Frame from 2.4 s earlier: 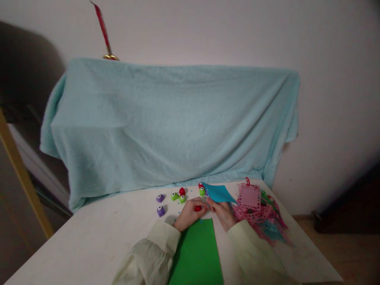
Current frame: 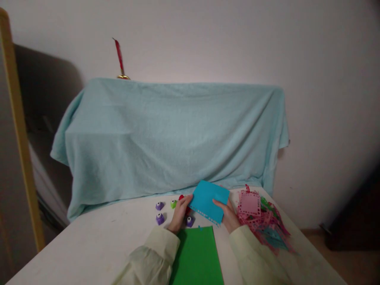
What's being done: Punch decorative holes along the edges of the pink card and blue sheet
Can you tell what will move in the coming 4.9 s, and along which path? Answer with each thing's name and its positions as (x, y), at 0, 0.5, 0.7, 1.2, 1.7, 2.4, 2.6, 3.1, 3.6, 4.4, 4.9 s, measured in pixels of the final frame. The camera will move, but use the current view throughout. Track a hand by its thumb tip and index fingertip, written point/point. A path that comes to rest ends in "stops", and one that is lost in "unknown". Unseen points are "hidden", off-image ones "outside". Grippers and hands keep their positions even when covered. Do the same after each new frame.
blue paper sheet: (210, 201) (208, 202) (201, 195) (207, 194) (215, 187) (216, 185) (216, 184) (223, 183) (217, 184) stops
red craft punch: (188, 211) hidden hidden hidden hidden (196, 208) (194, 207) (196, 211) stops
purple craft punch: (160, 219) (160, 219) (160, 219) (160, 219) (160, 219) (160, 219) (160, 219) (160, 219) (160, 217) (192, 198) (190, 200)
left hand: (192, 196)/(195, 198) (197, 201)/(195, 206) (190, 196)/(190, 201) (194, 196)/(196, 202) (193, 202)/(196, 197) (202, 211)/(202, 206) (201, 210)/(201, 208) (188, 195)/(191, 195) (165, 217)/(160, 210) (194, 201)/(195, 193) (192, 202)/(193, 195)
right hand: (216, 200)/(219, 190) (217, 199)/(222, 186) (219, 195)/(215, 193) (209, 206)/(206, 206) (216, 200)/(217, 197) (218, 198)/(218, 198) (219, 197)/(218, 197) (221, 196)/(222, 194) (218, 198)/(219, 197) (217, 197)/(217, 196) (215, 199)/(213, 197)

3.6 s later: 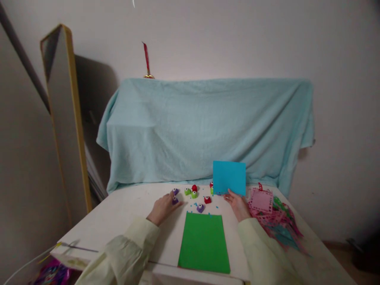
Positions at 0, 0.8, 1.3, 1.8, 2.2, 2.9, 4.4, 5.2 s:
blue paper sheet: (229, 178) (229, 177) (226, 178) (225, 179) (225, 179) (222, 180) (219, 180) (224, 182)
purple craft punch: (175, 200) (204, 187) (202, 189) (204, 192) (205, 192) (205, 194) stops
left hand: (180, 201)/(176, 195) (206, 190)/(207, 184) (204, 191)/(205, 185) (208, 196)/(208, 187) (208, 196)/(207, 189) (208, 198)/(208, 190) (208, 197)/(208, 193) (210, 197)/(211, 194)
right hand: (228, 191)/(230, 190) (228, 190)/(228, 189) (226, 191)/(224, 189) (225, 191)/(222, 191) (225, 191)/(222, 191) (223, 192)/(221, 191) (220, 194)/(218, 193) (220, 195)/(218, 199)

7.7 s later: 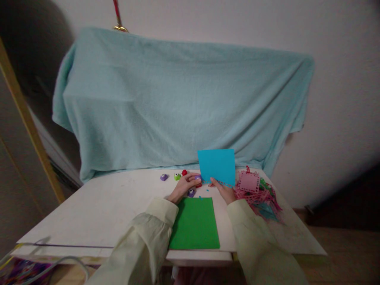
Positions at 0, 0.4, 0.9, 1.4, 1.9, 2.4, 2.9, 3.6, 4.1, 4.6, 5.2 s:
blue paper sheet: (217, 167) (216, 169) (210, 174) (211, 169) (212, 166) stops
right hand: (213, 178)/(212, 185) (214, 178)/(213, 184) (214, 179)/(213, 186) (213, 179)/(213, 184) (211, 181)/(212, 182) (210, 181)/(209, 178) (210, 181)/(209, 180) (210, 183)/(208, 180) stops

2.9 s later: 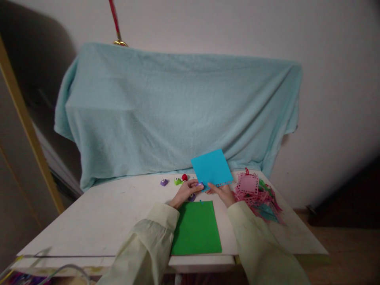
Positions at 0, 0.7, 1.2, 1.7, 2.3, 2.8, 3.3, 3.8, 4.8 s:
right hand: (210, 184)/(209, 183) (210, 186)/(208, 183) (209, 188)/(207, 189) (209, 188)/(209, 192) (209, 188)/(207, 191) (206, 188)/(207, 193) stops

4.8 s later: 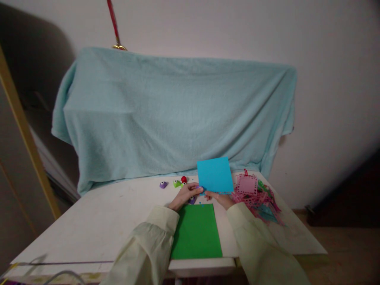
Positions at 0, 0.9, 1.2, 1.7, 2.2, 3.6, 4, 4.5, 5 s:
left hand: (203, 190)/(202, 189) (203, 191)/(202, 190) (203, 192)/(201, 191) (202, 189)/(201, 189) (195, 180)/(199, 181) (197, 182)/(198, 182) (199, 183)/(199, 181) (200, 184)/(200, 182) (200, 185)/(200, 184)
right hand: (204, 189)/(205, 197) (204, 191)/(208, 198) (205, 192)/(207, 200) (207, 189)/(208, 197) (210, 186)/(211, 193) (211, 185)/(213, 192) (211, 186)/(212, 193) (209, 189)/(209, 193) (207, 189)/(208, 194)

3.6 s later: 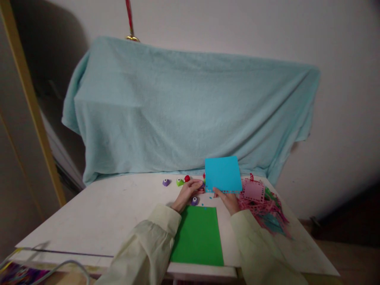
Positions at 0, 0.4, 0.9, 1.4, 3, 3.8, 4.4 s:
right hand: (216, 188)/(217, 195) (216, 189)/(217, 196) (214, 192)/(213, 196) (212, 191)/(212, 197) (210, 191)/(213, 201) stops

